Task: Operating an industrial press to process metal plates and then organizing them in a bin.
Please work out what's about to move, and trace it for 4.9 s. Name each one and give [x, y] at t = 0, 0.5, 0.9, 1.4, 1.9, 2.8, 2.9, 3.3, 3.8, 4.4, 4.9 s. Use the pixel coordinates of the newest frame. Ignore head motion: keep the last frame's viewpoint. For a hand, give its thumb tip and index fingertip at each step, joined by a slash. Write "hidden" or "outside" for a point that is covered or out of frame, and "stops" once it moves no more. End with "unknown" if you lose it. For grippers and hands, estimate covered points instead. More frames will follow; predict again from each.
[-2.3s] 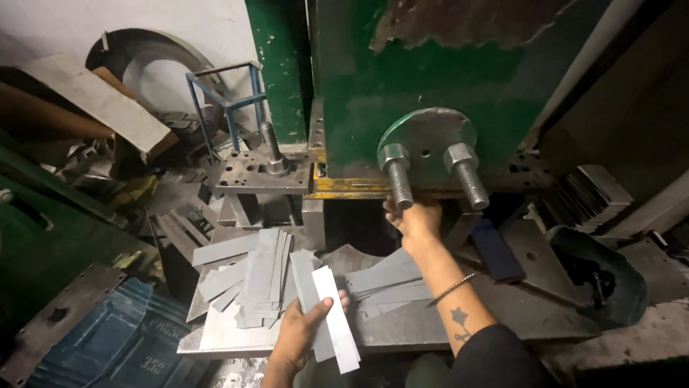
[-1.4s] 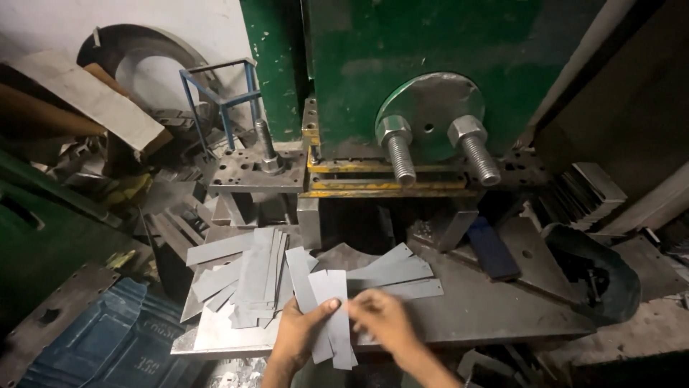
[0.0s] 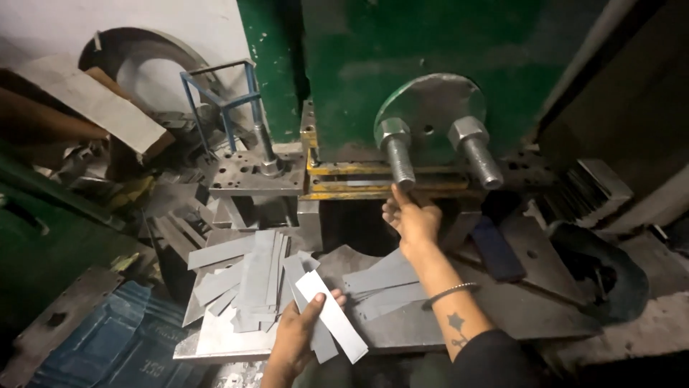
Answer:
grey metal strip: [379, 178] [389, 201] [397, 222] [390, 304] [390, 304] [390, 304] [390, 304] [390, 304] [390, 304] [390, 304] hidden
grey metal strip: hidden hidden [338, 304] [347, 314] [381, 192] [375, 184] [376, 183] [374, 189] [374, 190] [385, 249] [395, 299]
right hand: [395, 188]/[396, 194] [400, 205]/[402, 194] [402, 231]/[402, 226] [354, 316]/[353, 311] [398, 204]/[400, 202] [398, 188]/[398, 197] [398, 188]/[399, 196] [397, 190]/[397, 198] [398, 187]/[399, 201] [403, 196]/[406, 189] [414, 302]/[411, 300]

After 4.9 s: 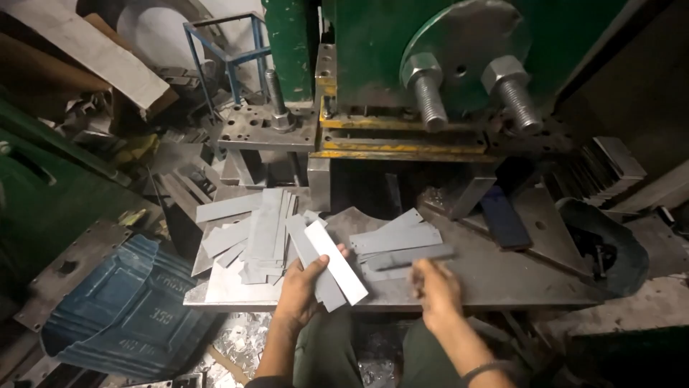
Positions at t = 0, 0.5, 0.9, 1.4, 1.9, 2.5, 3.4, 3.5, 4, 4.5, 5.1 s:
grey metal strip: [336, 262] [343, 268] [368, 231] [390, 147] [394, 144] [393, 145] [401, 268] stops
grey metal strip: hidden hidden hidden hidden hidden hidden hidden [344, 265] [407, 191] [390, 146] [392, 145]
left hand: [323, 259]/[323, 250] [333, 263]/[333, 265] [328, 257]/[333, 248] [328, 258]/[333, 250] [328, 258]/[334, 250] [321, 267]/[332, 250] [337, 262]/[331, 256] [337, 263]/[332, 257] [323, 253]/[327, 253] stops
right hand: [419, 266]/[416, 263] [353, 271]/[356, 270] [379, 232]/[375, 229] [400, 155]/[400, 155] [409, 150]/[410, 158] [406, 149]/[407, 155] [407, 271]/[405, 274] [396, 268]/[395, 275] [415, 198]/[414, 194] [402, 155]/[403, 154] [411, 148]/[410, 176]

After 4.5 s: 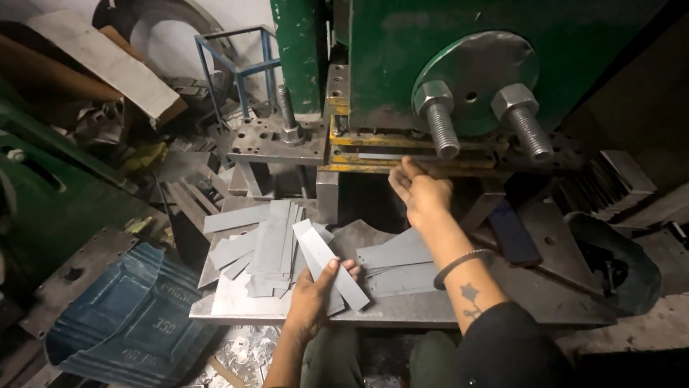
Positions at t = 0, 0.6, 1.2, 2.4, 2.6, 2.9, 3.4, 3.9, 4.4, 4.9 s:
grey metal strip: [396, 156] [399, 155] hidden [404, 279] [404, 279] [404, 279] [404, 279] [404, 279] hidden hidden
grey metal strip: hidden hidden hidden [411, 168] [395, 156] [397, 155] [404, 154] [413, 205] [422, 258] [410, 275]
grey metal strip: hidden hidden hidden hidden hidden hidden hidden hidden [345, 269] [359, 264]
left hand: [333, 262]/[337, 263] [332, 263]/[336, 263] [332, 263]/[336, 262] [323, 258]/[339, 261] [323, 257]/[338, 261] [323, 257]/[338, 261] [309, 260]/[336, 252] [326, 262]/[337, 263] [341, 269]/[339, 260] [336, 268]/[346, 264]
right hand: [408, 165]/[409, 164] [417, 159]/[416, 185] [421, 161]/[423, 158] [410, 183]/[414, 183] [408, 166]/[407, 168] [415, 165]/[413, 166] [416, 161]/[416, 165] [414, 163]/[411, 164] [430, 271]/[428, 267] [364, 269]/[363, 263]

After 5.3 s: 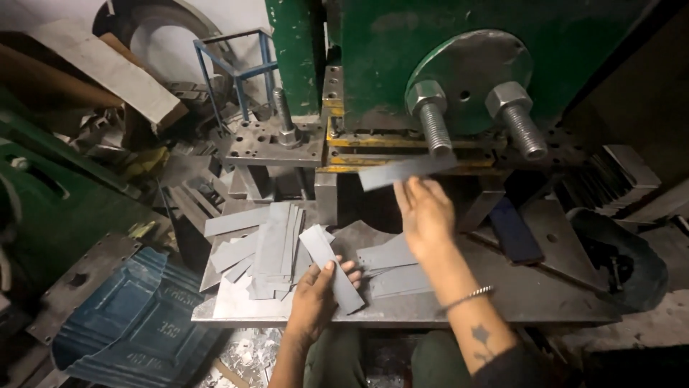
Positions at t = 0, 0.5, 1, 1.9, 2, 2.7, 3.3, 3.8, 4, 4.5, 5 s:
grey metal strip: [407, 170] [395, 158] [398, 155] [416, 239] [407, 277] [407, 277] [407, 277] [407, 277] [407, 277] [407, 277] hidden
grey metal strip: hidden hidden hidden hidden hidden [411, 196] [398, 156] [397, 154] [396, 155] [408, 161] [406, 280]
left hand: [328, 266]/[340, 261] [330, 266]/[342, 259] [331, 266]/[342, 260] [331, 267]/[338, 257] [337, 269]/[341, 264] [331, 268]/[342, 262] [332, 266]/[344, 261] [330, 264]/[341, 259] [331, 264]/[343, 260] [333, 266]/[346, 263] [345, 281]/[343, 269]
right hand: [414, 179]/[413, 179] [411, 165]/[411, 166] [416, 161]/[418, 167] [417, 251]/[416, 247] [418, 278]/[417, 276] [412, 206]/[417, 205] [415, 164]/[413, 166] [415, 163]/[416, 163] [414, 163]/[414, 165] [426, 181]/[422, 167] [415, 283]/[416, 293]

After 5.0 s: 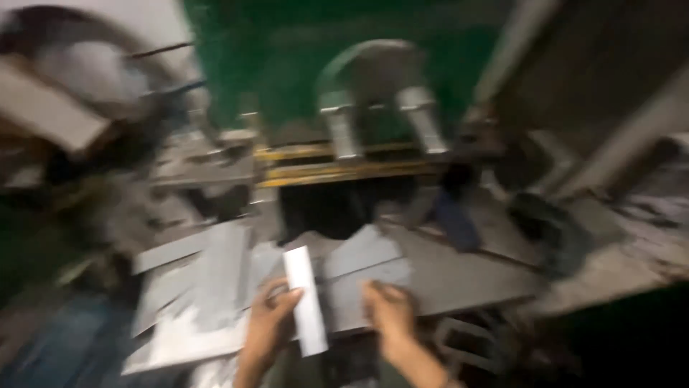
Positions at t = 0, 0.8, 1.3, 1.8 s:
grey metal strip: [306, 301] [330, 168] stops
left hand: [297, 297]/[295, 284] [267, 282]/[288, 276] stops
right hand: [367, 287]/[369, 297] [343, 180]/[345, 180] [349, 170]/[350, 174] [348, 169]/[348, 171]

